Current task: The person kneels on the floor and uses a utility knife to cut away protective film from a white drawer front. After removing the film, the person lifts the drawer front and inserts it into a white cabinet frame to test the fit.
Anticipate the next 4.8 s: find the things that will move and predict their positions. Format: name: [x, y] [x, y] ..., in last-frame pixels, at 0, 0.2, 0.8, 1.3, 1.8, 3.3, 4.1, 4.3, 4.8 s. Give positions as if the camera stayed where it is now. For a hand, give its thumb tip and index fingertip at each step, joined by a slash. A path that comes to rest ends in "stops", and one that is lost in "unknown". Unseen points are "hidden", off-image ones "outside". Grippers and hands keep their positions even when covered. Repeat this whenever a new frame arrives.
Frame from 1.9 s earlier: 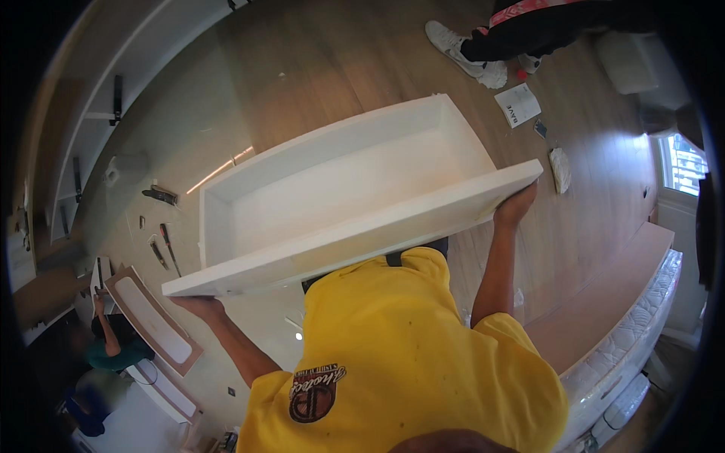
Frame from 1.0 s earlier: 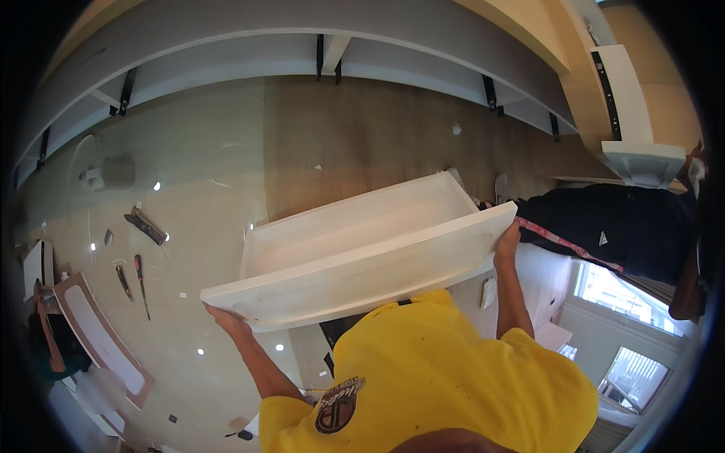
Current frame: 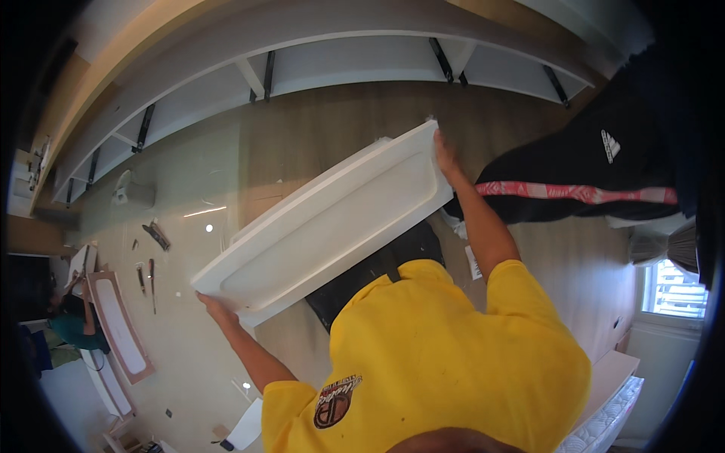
white wooden drawer: [326, 221] [323, 215] [342, 240] [354, 245] [344, 241] [323, 214] [350, 230] [342, 232] [340, 237]
left hand: [195, 292]/[209, 286] [192, 285]/[209, 287] [193, 303]/[208, 306] [192, 308]/[201, 313] [201, 313]/[200, 321] [206, 300]/[214, 293] [235, 304]/[226, 292] [242, 316]/[228, 302] [243, 319]/[230, 309]
right hand: [436, 131]/[434, 142] [424, 128]/[424, 141] [460, 108]/[466, 115] [459, 82]/[466, 88] [337, 104]/[337, 98] [404, 126]/[426, 116] [473, 200]/[478, 193] [472, 171]/[483, 149] [418, 108]/[413, 101]

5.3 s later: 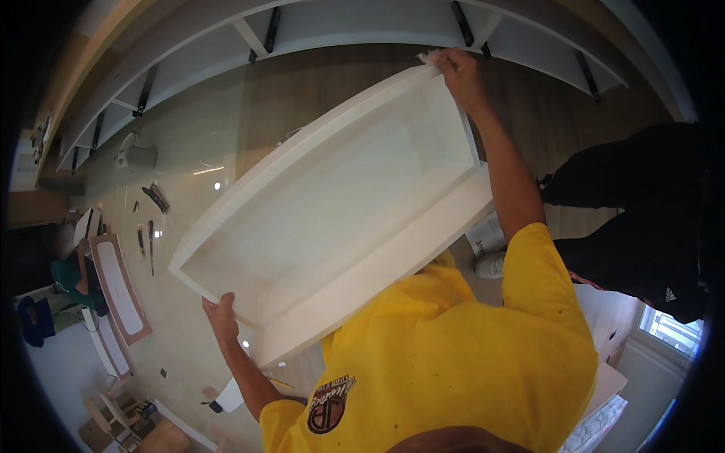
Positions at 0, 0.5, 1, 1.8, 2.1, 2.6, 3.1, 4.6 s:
white wooden drawer: [340, 213] [336, 219] [329, 226] [339, 216] [348, 203] [347, 181] [355, 162] [385, 136]
left hand: [230, 295]/[218, 283] [233, 295]/[224, 282] [234, 295]/[225, 280] [234, 296]/[222, 281] [227, 292]/[215, 279] [218, 269]/[208, 256] [216, 226]/[208, 214] [321, 197]/[308, 178]
right hand: [439, 56]/[439, 55] [516, 146]/[520, 136] [319, 104]/[315, 97] [458, 48]/[472, 37] [486, 139]/[470, 143] [466, 136]/[448, 137] [475, 163]/[464, 161] [415, 184]/[397, 165]

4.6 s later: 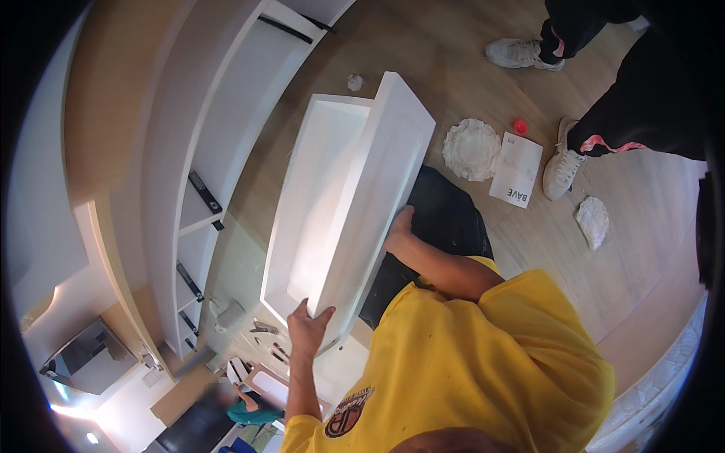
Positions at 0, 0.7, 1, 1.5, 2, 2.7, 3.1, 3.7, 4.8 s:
white wooden drawer: [340, 204] [306, 187] [306, 171] [302, 162] [296, 158] [297, 158] [295, 155] [301, 148] [291, 185]
left hand: [331, 309]/[315, 300] [311, 320]/[295, 314] [302, 293]/[289, 286] [298, 281]/[285, 269] [301, 274]/[288, 265] [298, 270]/[285, 259] [296, 267]/[284, 257] [304, 253]/[292, 246] [315, 241]/[308, 234]
right hand: [404, 204]/[378, 199] [371, 195]/[344, 196] [362, 175]/[340, 173] [354, 170]/[335, 165] [352, 163]/[334, 160] [349, 164]/[332, 160] [349, 159]/[335, 158] [356, 149]/[347, 159] [354, 141]/[358, 129]

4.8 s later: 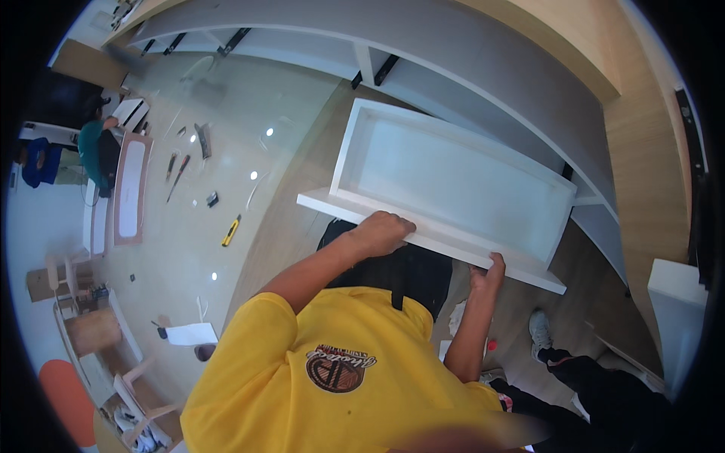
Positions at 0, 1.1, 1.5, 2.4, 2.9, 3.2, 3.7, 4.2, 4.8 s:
white wooden drawer: [442, 193] [419, 183] [423, 170] [428, 166] [431, 168] [439, 165] [447, 168] [476, 198] [474, 199]
left hand: [402, 241]/[403, 229] [356, 152]/[361, 162] [361, 135]/[364, 144] [365, 129]/[367, 137] [365, 133]/[368, 142] [362, 130]/[364, 131] [360, 201]/[354, 169] [395, 200]/[403, 188] [380, 195]/[383, 181]
right hand: [490, 252]/[493, 245] [504, 276]/[506, 269] [505, 271]/[504, 266] [514, 264]/[516, 260] [520, 262]/[522, 259] [521, 255]/[516, 249] [504, 245]/[502, 240] [470, 222]/[473, 231] [454, 218]/[459, 233]

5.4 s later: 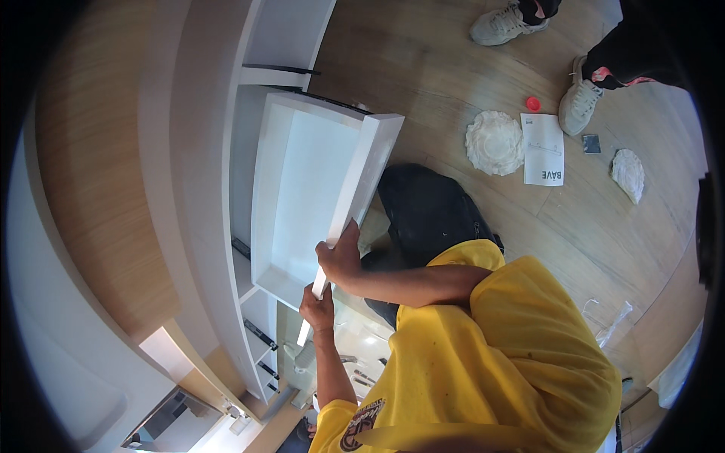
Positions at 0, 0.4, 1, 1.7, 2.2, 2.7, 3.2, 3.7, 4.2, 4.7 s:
white wooden drawer: [317, 204] [318, 201] [318, 201] [310, 193] [304, 213] [312, 224] [313, 236] [305, 229] [289, 220] [302, 219]
left hand: [327, 285]/[317, 285] [329, 283]/[316, 282] [329, 281]/[319, 281] [322, 277]/[309, 274] [330, 270]/[314, 265] [343, 290]/[347, 272] [337, 286]/[326, 267] [320, 280]/[312, 260] [308, 267]/[311, 249] [386, 284]/[379, 284]
right hand: [323, 246]/[345, 218] [323, 243]/[346, 216] [324, 241]/[346, 217] [313, 229]/[334, 206] [324, 198]/[332, 187] [340, 168]/[345, 158] [326, 152]/[338, 137] [296, 143]/[308, 129] [266, 158]/[278, 145] [295, 171]/[311, 152]

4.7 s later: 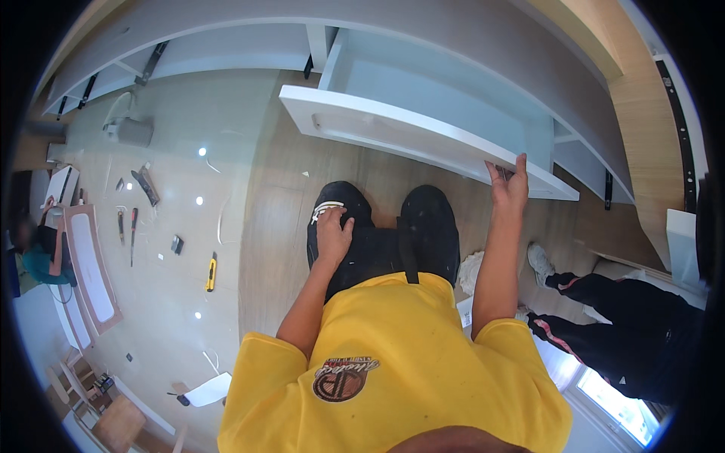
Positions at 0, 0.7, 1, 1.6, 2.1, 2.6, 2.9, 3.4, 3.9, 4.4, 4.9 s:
white wooden drawer: [428, 119] [441, 88] [446, 91] [440, 98] [440, 100] [437, 89] [437, 83] [443, 78] stops
left hand: [350, 221]/[344, 211] [344, 219]/[339, 210] [343, 218]/[338, 210] [343, 220]/[339, 212] [344, 220]/[339, 212] [346, 222]/[341, 214] [346, 220]/[341, 212] [344, 218]/[339, 211] [334, 254]/[329, 247] [293, 279]/[290, 276] [253, 292]/[256, 294]
right hand: [524, 153]/[512, 153] [500, 86]/[501, 93] [497, 98]/[496, 96] [435, 115]/[471, 107] [438, 136]/[462, 129] [434, 113]/[465, 96] [435, 111]/[467, 92] [409, 164]/[422, 148] [404, 208]/[404, 197] [361, 199]/[361, 192] [219, 200]/[217, 195]

